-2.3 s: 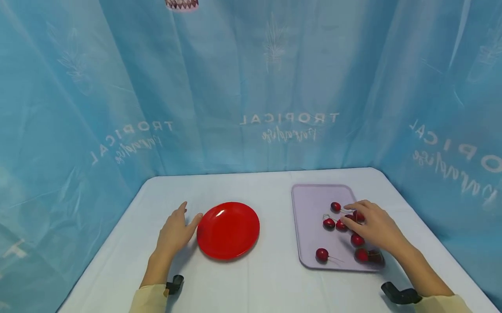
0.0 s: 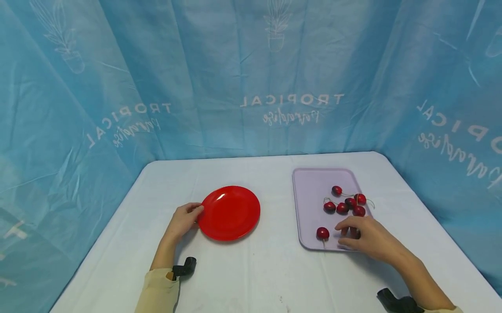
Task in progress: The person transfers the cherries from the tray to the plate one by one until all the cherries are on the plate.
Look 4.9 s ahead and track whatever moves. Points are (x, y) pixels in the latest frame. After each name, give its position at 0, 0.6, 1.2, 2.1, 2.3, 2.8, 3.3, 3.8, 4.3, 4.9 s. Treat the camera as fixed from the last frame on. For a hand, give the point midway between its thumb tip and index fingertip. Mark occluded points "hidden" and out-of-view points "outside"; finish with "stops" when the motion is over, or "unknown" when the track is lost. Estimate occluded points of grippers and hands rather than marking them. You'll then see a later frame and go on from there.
pair of red cherries joined at the stems: (360, 232) (360, 232) (360, 232) (362, 223) (363, 221) (361, 218) (348, 215) (337, 211) (322, 206) (304, 203)
right hand: (339, 237) (355, 227) (367, 228) (369, 225) (369, 221) (365, 218) (352, 214) (341, 210) (326, 206) (308, 202)

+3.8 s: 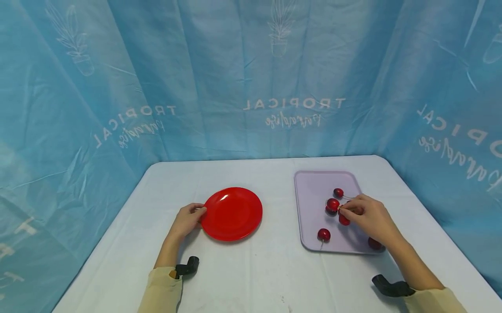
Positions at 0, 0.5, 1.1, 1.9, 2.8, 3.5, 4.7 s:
pair of red cherries joined at the stems: (339, 212) (324, 207) (306, 204) (284, 202) (255, 200) (233, 203) (222, 218)
right hand: (343, 211) (328, 207) (310, 203) (286, 201) (258, 199) (235, 201) (229, 214)

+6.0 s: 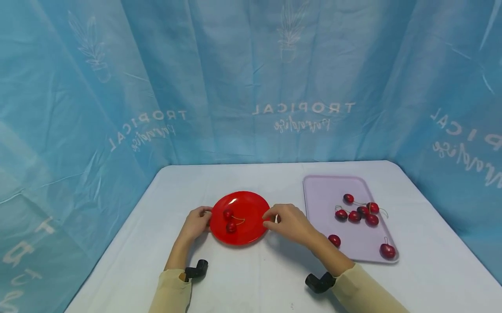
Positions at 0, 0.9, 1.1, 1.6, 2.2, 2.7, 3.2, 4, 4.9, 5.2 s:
single dark red cherry: (334, 241) (334, 241) (334, 241) (334, 241) (334, 241) (334, 241) (332, 240) (331, 239) (328, 236) (323, 234)
right hand: (264, 223) (294, 224) (303, 223) (315, 227) (328, 243) (332, 255) (330, 254) (329, 247) (329, 245) (324, 243)

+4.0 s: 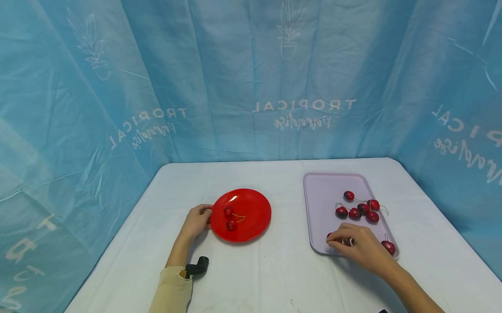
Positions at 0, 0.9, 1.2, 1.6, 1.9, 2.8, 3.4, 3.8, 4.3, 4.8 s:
single dark red cherry: (331, 237) (328, 234) (323, 232) (312, 228) (307, 224) (281, 215) hidden hidden hidden hidden
right hand: (329, 244) (329, 242) (324, 240) (313, 235) (308, 230) (282, 219) (267, 218) (257, 217) (249, 216) (245, 216)

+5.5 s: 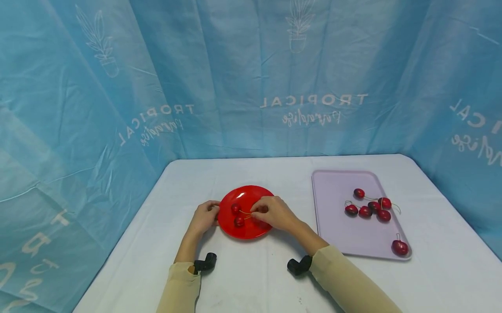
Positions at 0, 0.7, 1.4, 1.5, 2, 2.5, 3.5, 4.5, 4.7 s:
right hand: (253, 215) (265, 214) (279, 213) (281, 213) (290, 212) (302, 210) (328, 202) (353, 197) (360, 195)

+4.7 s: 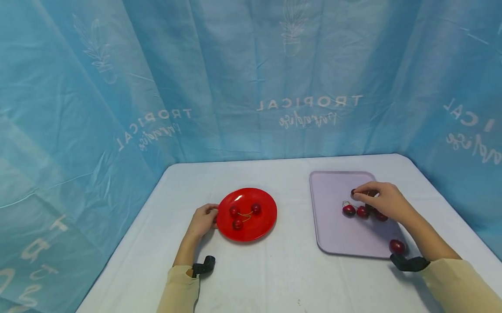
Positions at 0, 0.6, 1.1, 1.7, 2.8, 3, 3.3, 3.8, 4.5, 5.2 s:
pair of dark red cherries joined at the stems: (361, 200) (361, 200) (361, 200) (361, 200) (361, 199) (360, 198) (359, 199) (359, 199) (360, 198) (356, 189)
right hand: (357, 195) (373, 195) (379, 198) (378, 200) (372, 201) (371, 199) (368, 198) (364, 201) (367, 196) (363, 189)

